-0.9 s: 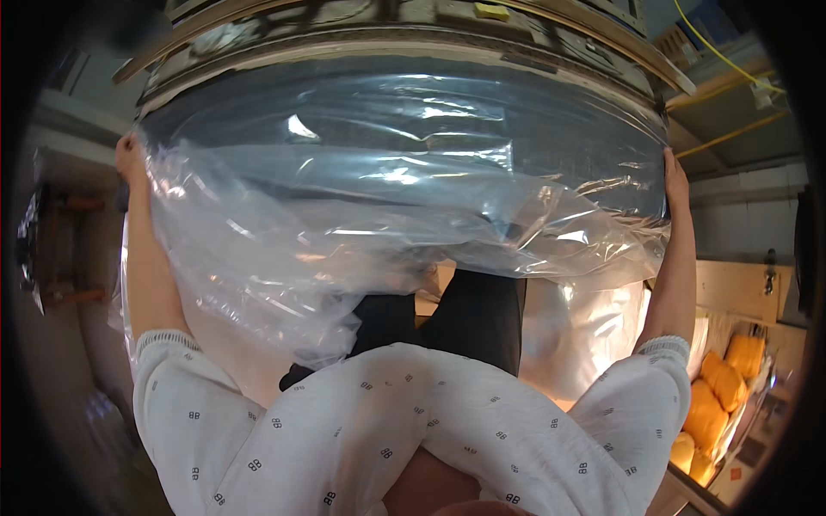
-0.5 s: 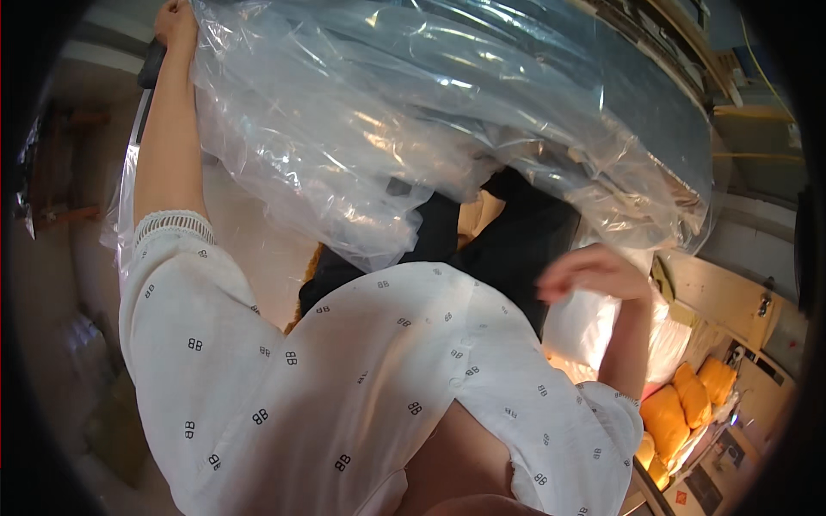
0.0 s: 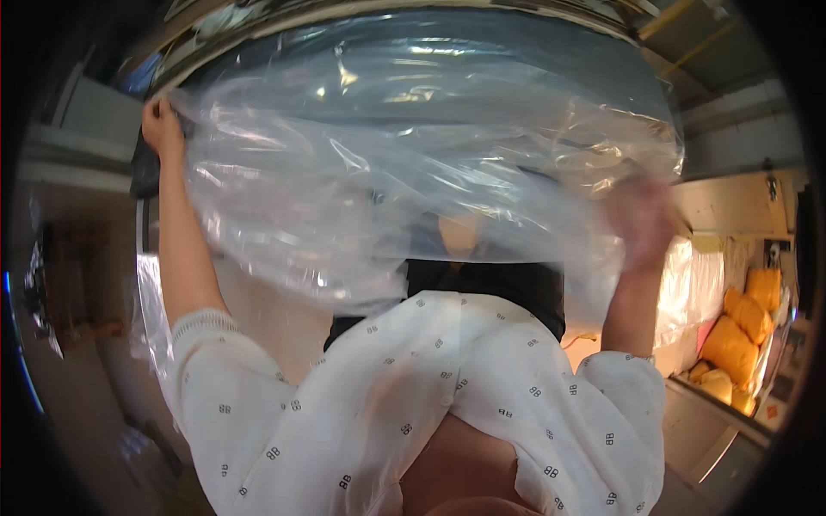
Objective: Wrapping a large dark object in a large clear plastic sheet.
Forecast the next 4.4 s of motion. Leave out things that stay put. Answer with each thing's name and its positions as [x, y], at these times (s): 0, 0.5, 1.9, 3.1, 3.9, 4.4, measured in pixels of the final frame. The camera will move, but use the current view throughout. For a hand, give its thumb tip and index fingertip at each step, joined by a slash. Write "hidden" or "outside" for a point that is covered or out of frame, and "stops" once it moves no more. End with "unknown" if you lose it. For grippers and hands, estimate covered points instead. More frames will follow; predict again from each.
large clear plastic sheet: [400, 161] [439, 147] [481, 156] [376, 161] [376, 127] [373, 125]
left hand: [173, 89]/[171, 92] [166, 94]/[164, 96] [124, 170]/[121, 172] [141, 111]/[141, 112] [175, 71]/[175, 78] [146, 102]/[155, 102]
right hand: [665, 204]/[642, 195] [559, 236]/[551, 211] [667, 110]/[673, 114] [651, 48]/[654, 45] [644, 40]/[652, 48] [663, 47]/[661, 49]

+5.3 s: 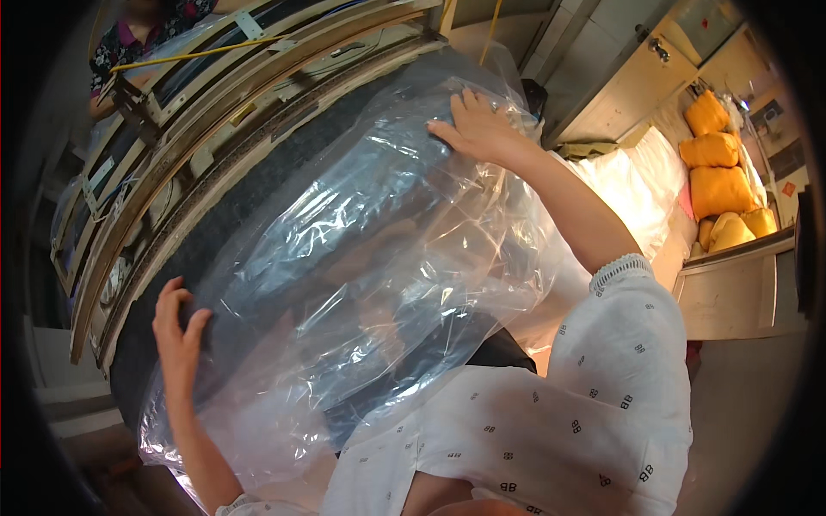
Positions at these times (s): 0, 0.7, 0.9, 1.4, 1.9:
large clear plastic sheet: [361, 284] [350, 281] [340, 290] [353, 315] [295, 295]
left hand: [195, 312]/[186, 301] [174, 369]/[173, 372] [169, 372]/[167, 372] [194, 488]/[187, 486] [101, 399]/[100, 393]
right hand: [437, 125]/[454, 99] [427, 102]/[415, 67] [401, 115]/[402, 82] [374, 106]/[365, 97] [377, 49]/[380, 47]

